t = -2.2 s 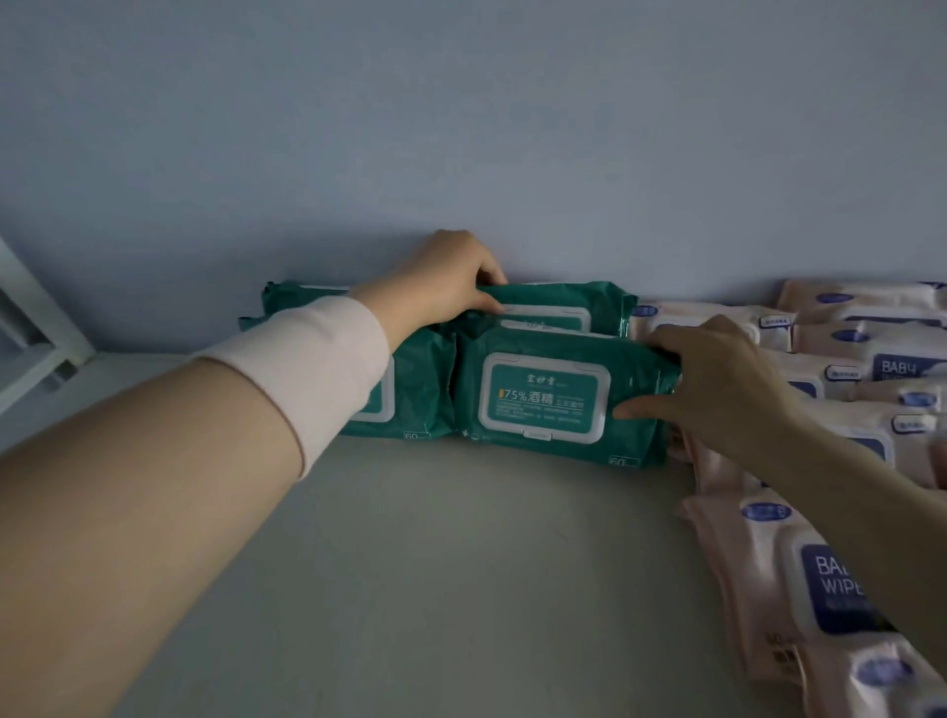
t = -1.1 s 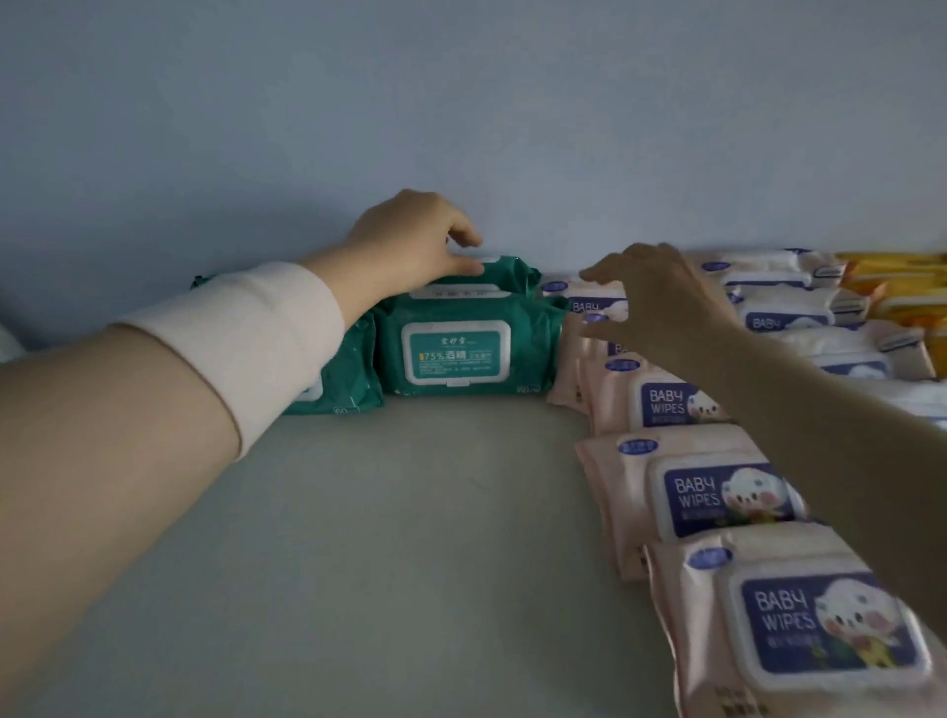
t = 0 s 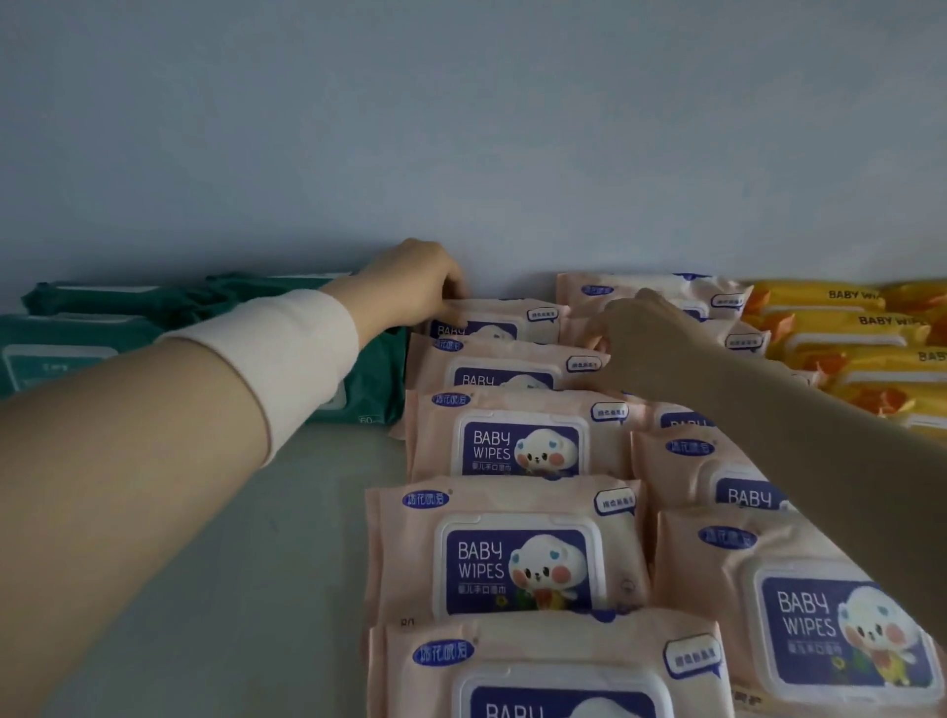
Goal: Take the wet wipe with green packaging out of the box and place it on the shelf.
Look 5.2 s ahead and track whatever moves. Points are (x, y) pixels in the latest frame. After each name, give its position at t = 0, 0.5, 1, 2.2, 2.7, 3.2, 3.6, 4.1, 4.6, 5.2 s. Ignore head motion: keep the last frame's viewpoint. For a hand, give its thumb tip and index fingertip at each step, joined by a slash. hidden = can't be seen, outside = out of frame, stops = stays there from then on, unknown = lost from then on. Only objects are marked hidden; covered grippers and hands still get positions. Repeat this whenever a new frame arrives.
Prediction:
pink baby wipes pack: (496, 321) (495, 285) (489, 288) stops
pink baby wipes pack: (503, 370) (483, 349) (471, 348) (480, 346) (501, 324) stops
pink baby wipes pack: (521, 441) (521, 441) (521, 441) (521, 441) (518, 442) (504, 396) (495, 350) (502, 346) (506, 341) (530, 373)
pink baby wipes pack: (515, 560) (515, 560) (515, 560) (515, 560) (515, 560) (508, 495) (487, 430) (489, 431) (494, 423) (527, 371)
left hand: (467, 325)/(465, 307) (474, 291)/(466, 280) (467, 286)/(466, 274) (462, 328)/(476, 289) (478, 436)/(491, 389) (459, 388)/(463, 362) (479, 330)/(465, 322) (460, 415)/(468, 329) (462, 412)/(471, 316) (457, 539)/(495, 406)
right hand: (569, 370)/(569, 339) (544, 333)/(568, 332) (522, 339)/(544, 313) (536, 331)/(563, 340) (573, 483)/(564, 404) (570, 464)/(605, 445) (549, 403)/(574, 385) (550, 419)/(567, 361) (554, 407)/(579, 353) (705, 503)/(684, 408)

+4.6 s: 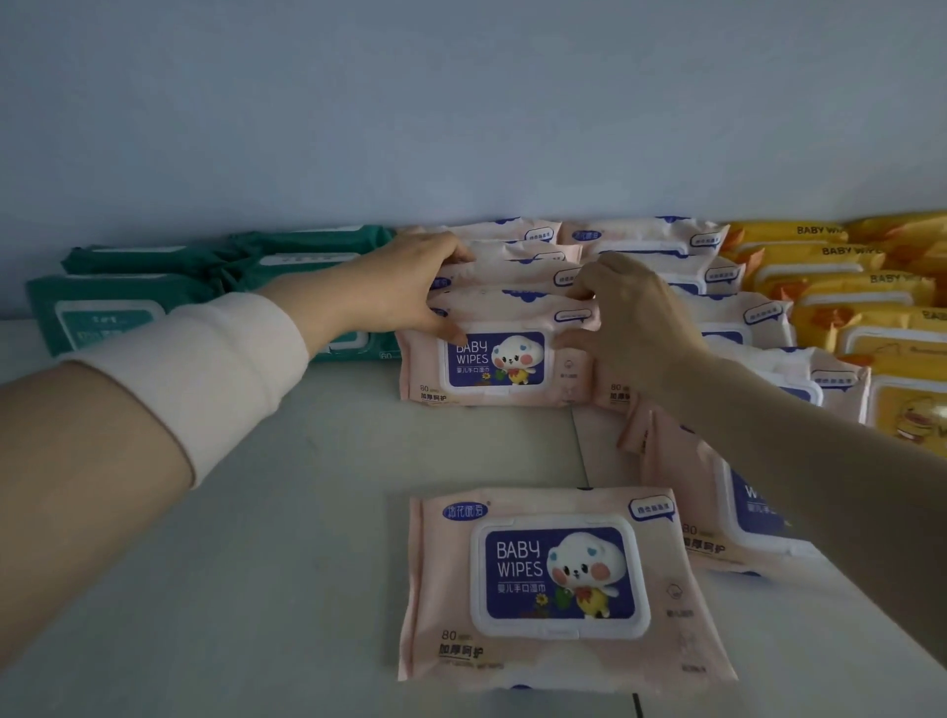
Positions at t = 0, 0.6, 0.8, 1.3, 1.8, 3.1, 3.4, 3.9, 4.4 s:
pink baby wipes pack: (497, 354) (532, 314) stops
pink baby wipes pack: (559, 582) (559, 582) (559, 582) (546, 558) (493, 399) (503, 382) (509, 388) stops
pink baby wipes pack: (755, 496) (755, 496) (755, 496) (765, 482) (748, 446) (771, 465) stops
left hand: (470, 342)/(473, 260) (472, 432)/(499, 328) (512, 537)/(510, 407) (531, 573)/(511, 488) (475, 417)/(471, 348) (470, 398)/(456, 329) (573, 310)/(547, 250) (621, 265)/(608, 236) (610, 294)/(601, 252)
right hand: (550, 334)/(571, 288) (673, 390)/(657, 317) (736, 474)/(733, 387) (772, 548)/(775, 400) (742, 489)/(750, 360) (573, 402)/(616, 325) (730, 331)/(745, 261) (716, 276)/(718, 244) (687, 276)/(696, 253)

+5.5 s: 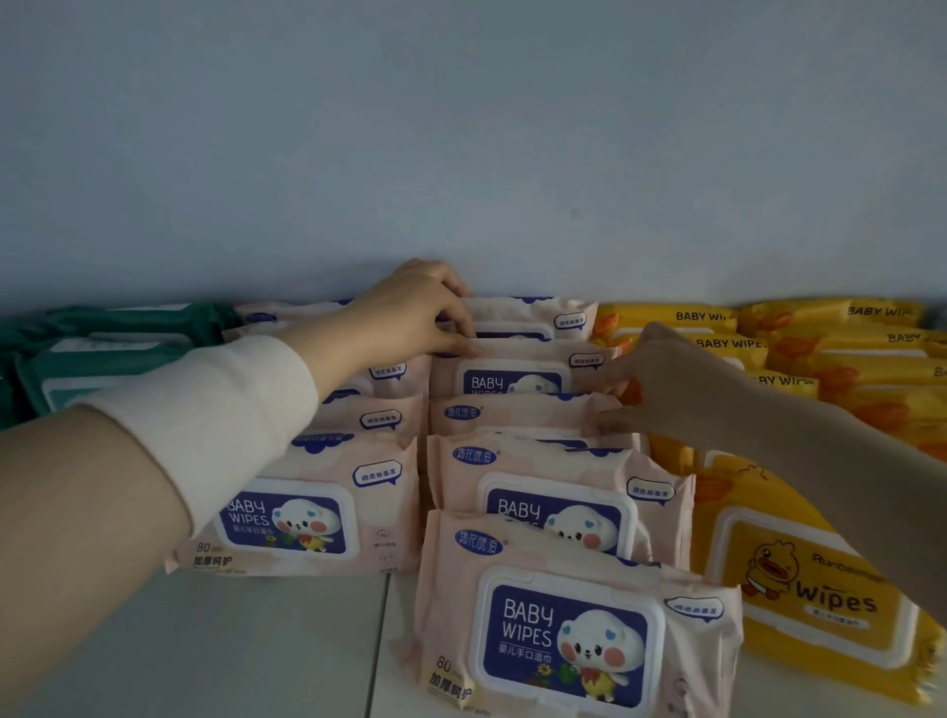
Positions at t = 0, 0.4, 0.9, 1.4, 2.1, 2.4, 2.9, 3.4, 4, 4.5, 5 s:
pink baby wipes pack: (515, 373) (514, 360) (515, 346) (512, 356) (515, 351) (531, 363) stops
pink baby wipes pack: (525, 416) (530, 417) (529, 412) (522, 416) (520, 415) (519, 418) (517, 417) (508, 420) (565, 485) stops
pink baby wipes pack: (571, 634) (571, 634) (571, 634) (571, 634) (571, 634) (571, 634) (571, 634) (571, 634) (571, 634) (571, 634) (559, 660)
left hand: (482, 346)/(474, 342) (486, 334)/(482, 322) (495, 376)/(475, 326) (485, 409)/(474, 327) (487, 418)/(469, 308) (475, 440)/(465, 317) (477, 412)/(462, 318) (474, 421)/(460, 310) (480, 423)/(534, 323) (499, 476)/(496, 428) (565, 507)/(521, 463)
right hand: (561, 405)/(584, 391) (560, 389)/(600, 384) (559, 367)/(588, 360) (541, 424)/(566, 363) (529, 403)/(556, 340) (548, 416)/(575, 354) (552, 426)/(571, 354) (569, 395)/(583, 360) (656, 414)/(633, 335) (687, 536)/(699, 460) outside/(652, 558)

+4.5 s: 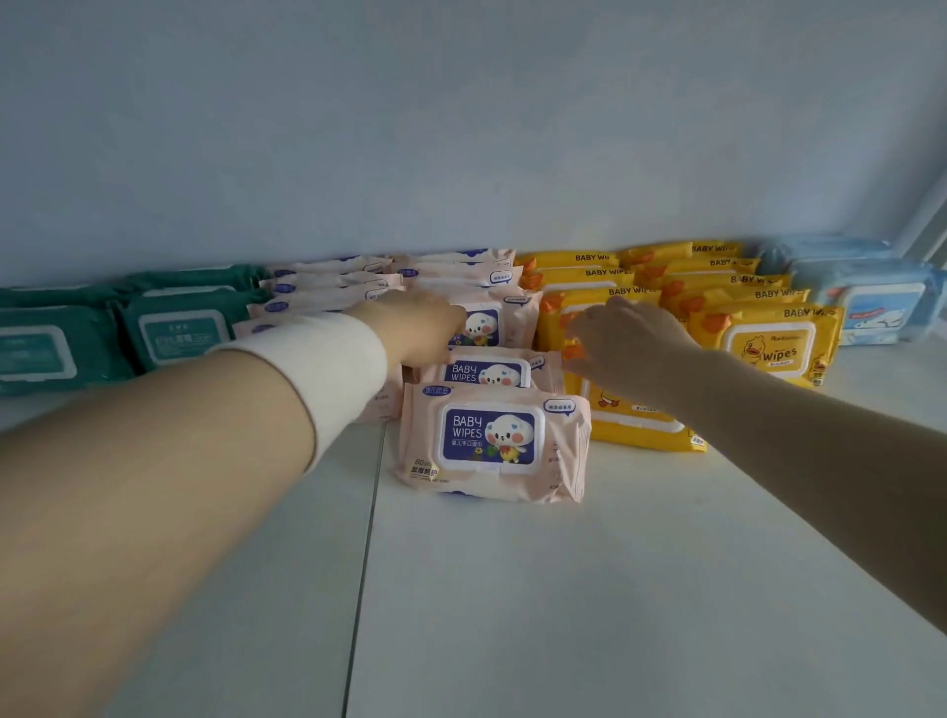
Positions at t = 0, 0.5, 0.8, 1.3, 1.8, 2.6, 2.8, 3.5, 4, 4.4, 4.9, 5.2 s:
pink baby wipes pack: (485, 370) (486, 368) (484, 363) (479, 315) (475, 313) (485, 313) (497, 308) hidden hidden hidden hidden hidden
pink baby wipes pack: (491, 440) (489, 441) (488, 433) (492, 378) (477, 372) (479, 367) (495, 400) stops
yellow duck baby wipes pack: (636, 410) (636, 410) (636, 410) (636, 410) (636, 410) (636, 410) (636, 410) (636, 410) (636, 402) (628, 368) (611, 359) (610, 359)
yellow duck baby wipes pack: hidden (631, 332) (631, 332) (631, 332) (631, 332) (631, 332) (631, 332) (631, 332) (618, 339) (622, 313) (617, 305) (621, 303)
left hand: (452, 350)/(451, 327) (494, 367)/(471, 355) (496, 347)/(469, 361) (486, 299)/(480, 295) (442, 375)/(462, 289) (444, 375)/(468, 282) (480, 357)/(503, 252) (615, 379)/(597, 316) (622, 329)/(587, 282) (665, 306)/(595, 293) (606, 344)/(592, 279) (613, 344)/(599, 273)
right hand: (554, 358)/(567, 325) (510, 458)/(548, 392) (512, 444)/(547, 378) (510, 382)/(554, 326) (499, 369)/(536, 315) (504, 373)/(537, 309) (560, 337)/(584, 267) (717, 347)/(714, 299) (660, 394)/(663, 347) (650, 362)/(663, 315) (634, 354)/(664, 309) (633, 357)/(660, 306)

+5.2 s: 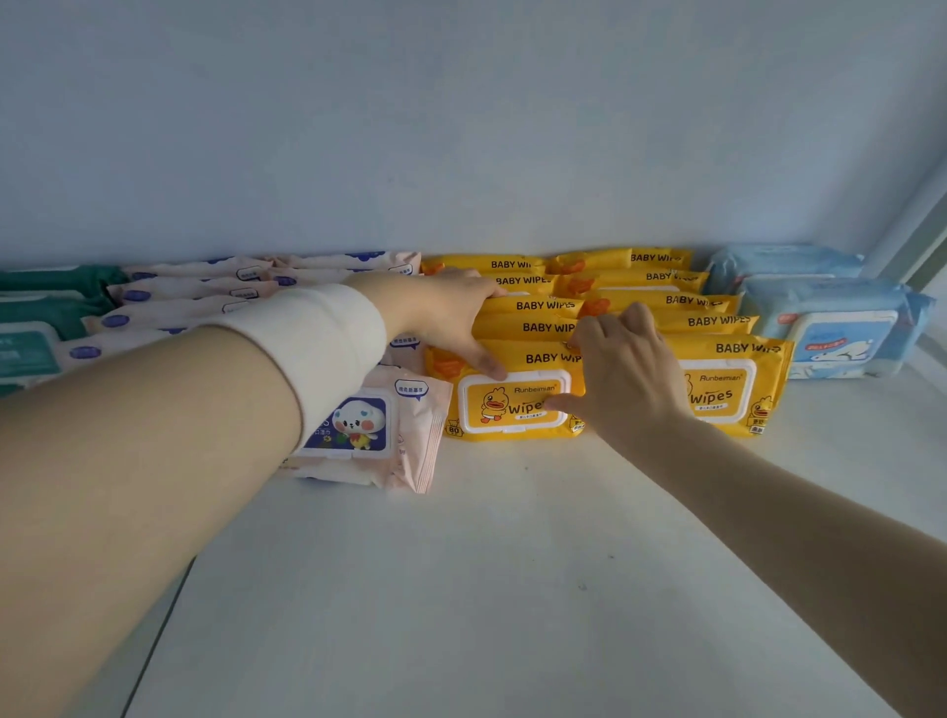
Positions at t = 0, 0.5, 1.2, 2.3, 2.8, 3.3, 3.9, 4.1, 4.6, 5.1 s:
yellow duck baby wipes pack: (511, 395) (531, 396) stops
yellow duck baby wipes pack: (710, 388) (710, 388) (696, 389) (681, 376) stops
light blue wipes pack: (838, 333) (838, 333) (838, 333) (838, 333) (838, 333) (838, 333) (838, 333) (816, 334) (807, 330) (820, 327)
left hand: (508, 380)/(510, 287) (571, 377)/(583, 276) (677, 365)/(631, 265) (644, 373)/(648, 275) (637, 376)/(650, 279) (698, 369)/(695, 264) (801, 332)/(752, 264) (807, 313)/(760, 245) (785, 307)/(758, 241) (787, 312)/(759, 247)
right hand: (530, 396)/(571, 333) (753, 328)/(715, 278) (737, 399)/(752, 306) (706, 382)/(743, 335) (702, 399)/(746, 336) (784, 402)/(802, 338) (935, 375)/outside (878, 348)/(915, 268) (840, 335)/(872, 295) (843, 336)/(872, 292)

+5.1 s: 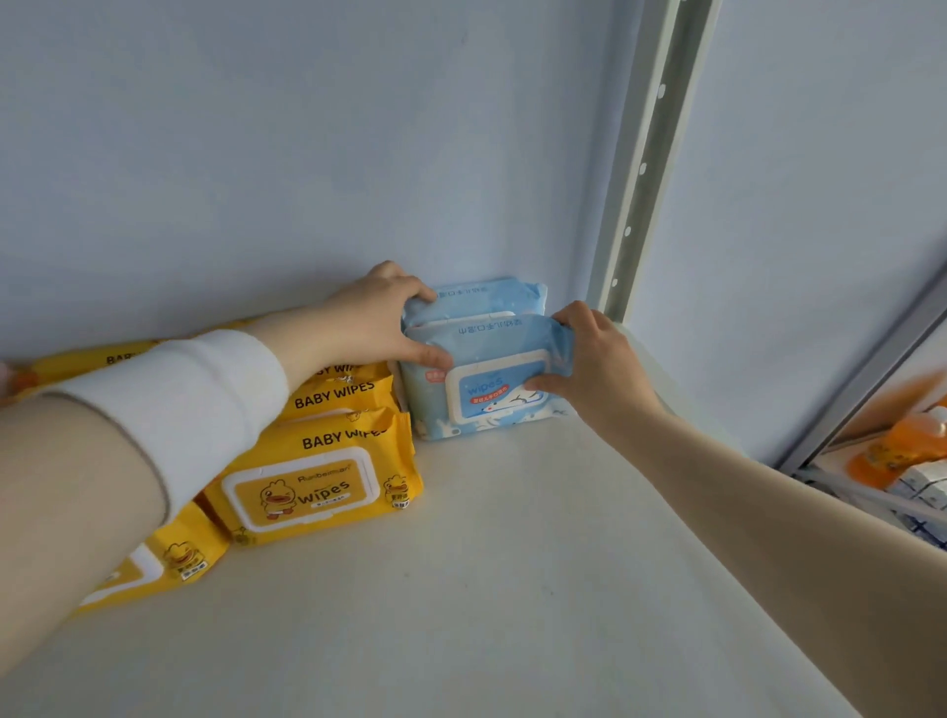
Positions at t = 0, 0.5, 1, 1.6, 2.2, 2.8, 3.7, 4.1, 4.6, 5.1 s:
light blue wipes pack: (491, 378) (435, 423) (435, 423) hidden hidden hidden hidden hidden hidden hidden
left hand: (455, 367)/(440, 290) (270, 426)/(274, 313) outside outside outside outside outside outside outside outside
right hand: (526, 380)/(551, 326) (466, 388)/(457, 310) (40, 524)/(54, 403) outside outside outside outside outside outside outside

